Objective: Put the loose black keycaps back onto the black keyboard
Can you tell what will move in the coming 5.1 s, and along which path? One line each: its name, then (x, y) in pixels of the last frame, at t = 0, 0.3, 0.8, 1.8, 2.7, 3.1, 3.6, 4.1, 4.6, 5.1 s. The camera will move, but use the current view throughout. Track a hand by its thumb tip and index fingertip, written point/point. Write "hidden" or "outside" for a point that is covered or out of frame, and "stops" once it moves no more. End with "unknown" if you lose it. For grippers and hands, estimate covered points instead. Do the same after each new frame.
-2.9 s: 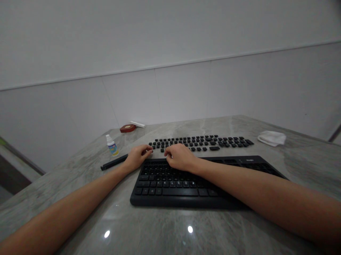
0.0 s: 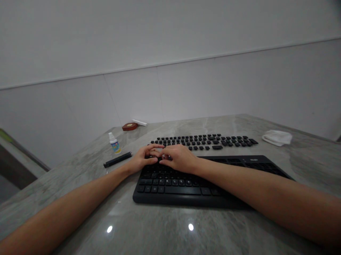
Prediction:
small black keycap: (160, 159) (159, 165) (159, 173) stops
left hand: (159, 161)/(164, 148) (158, 161)/(165, 153) (159, 161)/(164, 157) (157, 176)/(157, 179) (157, 176)/(155, 178) (157, 176)/(156, 179) (157, 176)/(156, 179) (157, 177)/(156, 178) (156, 176)/(157, 173) (157, 176)/(158, 178)
right hand: (162, 161)/(160, 158) (161, 168)/(162, 164) (162, 175)/(161, 175) (165, 173)/(163, 176) (166, 174)/(162, 176) (162, 177)/(163, 177) (162, 177)/(163, 177) (171, 173)/(163, 178) (171, 173)/(162, 178) (171, 175)/(165, 180)

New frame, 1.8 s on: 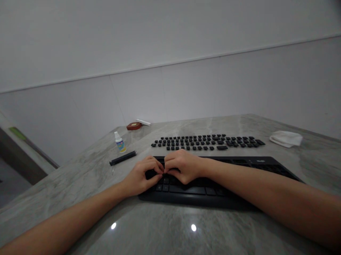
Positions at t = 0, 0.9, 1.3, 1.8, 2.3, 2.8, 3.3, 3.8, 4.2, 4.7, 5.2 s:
right hand: (170, 172)/(167, 175) (171, 173)/(166, 175) (167, 176)/(168, 176) (166, 176)/(168, 176) (175, 173)/(168, 177) (176, 173)/(167, 177) (175, 174)/(170, 179) (176, 174)/(168, 178) stops

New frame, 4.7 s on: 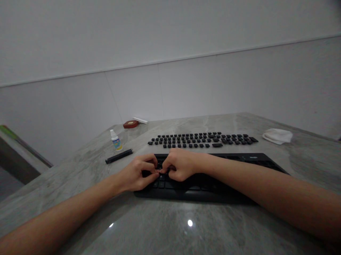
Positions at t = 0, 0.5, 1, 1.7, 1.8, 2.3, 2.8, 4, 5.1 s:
small black keycap: (165, 146) (165, 146) (165, 146) hidden hidden hidden (164, 150) (161, 153) (165, 165)
left hand: (159, 173)/(156, 179) (159, 174)/(157, 180) (151, 169)/(160, 169) (161, 199)/(170, 160) (161, 189)/(163, 154) (161, 187)/(163, 154) unknown
right hand: (172, 172)/(163, 177) (173, 173)/(163, 178) (169, 168)/(161, 173) (166, 151)/(162, 148) (166, 151)/(163, 151) (166, 153)/(163, 152) (166, 153)/(164, 156) (165, 153)/(161, 152) (171, 168)/(166, 167)

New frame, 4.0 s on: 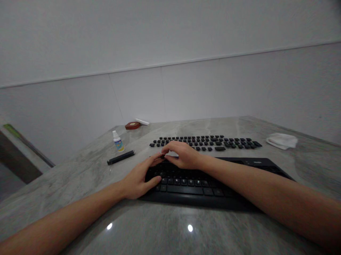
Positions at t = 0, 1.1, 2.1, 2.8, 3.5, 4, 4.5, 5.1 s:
small black keycap: (164, 156) (168, 168) (168, 172) (168, 175) stops
left hand: (160, 178)/(164, 154) (159, 180)/(166, 166) (158, 181)/(170, 173) (158, 182)/(169, 181) (159, 182)/(170, 177) (158, 181)/(170, 178) (158, 181)/(171, 179) (163, 182)/(172, 182)
right hand: (167, 156)/(163, 155) (173, 171)/(168, 171) (173, 174)/(175, 175) (173, 176)/(176, 177) (174, 175)/(175, 179) (179, 172)/(171, 177) (177, 173)/(172, 181) (176, 174)/(173, 181)

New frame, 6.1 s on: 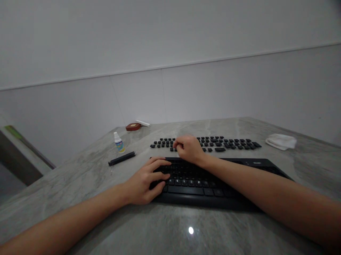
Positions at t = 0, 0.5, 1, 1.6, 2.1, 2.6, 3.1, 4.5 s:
small black keycap: (172, 149) (172, 149) (172, 151) (172, 152) (171, 152) (167, 156) (176, 170) (175, 174)
left hand: (163, 182)/(172, 180) (161, 180)/(162, 180) (162, 181)/(169, 180) (161, 181)/(169, 179) (161, 180)/(170, 168) (161, 177)/(169, 165) (164, 183)/(169, 185) (163, 181)/(174, 178)
right hand: (179, 146)/(174, 149) (176, 153)/(168, 150) (175, 153)/(168, 151) (175, 154)/(169, 154) (175, 154)/(169, 155) (169, 157)/(168, 158) (178, 171)/(175, 169) (180, 174)/(174, 176)

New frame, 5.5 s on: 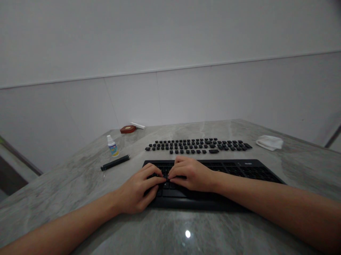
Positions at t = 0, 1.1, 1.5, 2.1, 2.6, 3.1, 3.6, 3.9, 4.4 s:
left hand: (156, 186)/(169, 183) (156, 187)/(173, 181) (157, 187)/(174, 180) (157, 186)/(174, 179) (157, 187)/(174, 182) (157, 188)/(174, 182) (158, 188)/(175, 184) stops
right hand: (172, 180)/(168, 182) (183, 179)/(178, 185) (181, 181)/(181, 187) (182, 184)/(182, 188) (183, 186)/(184, 189) (184, 188)/(185, 191) (181, 183)/(181, 189) stops

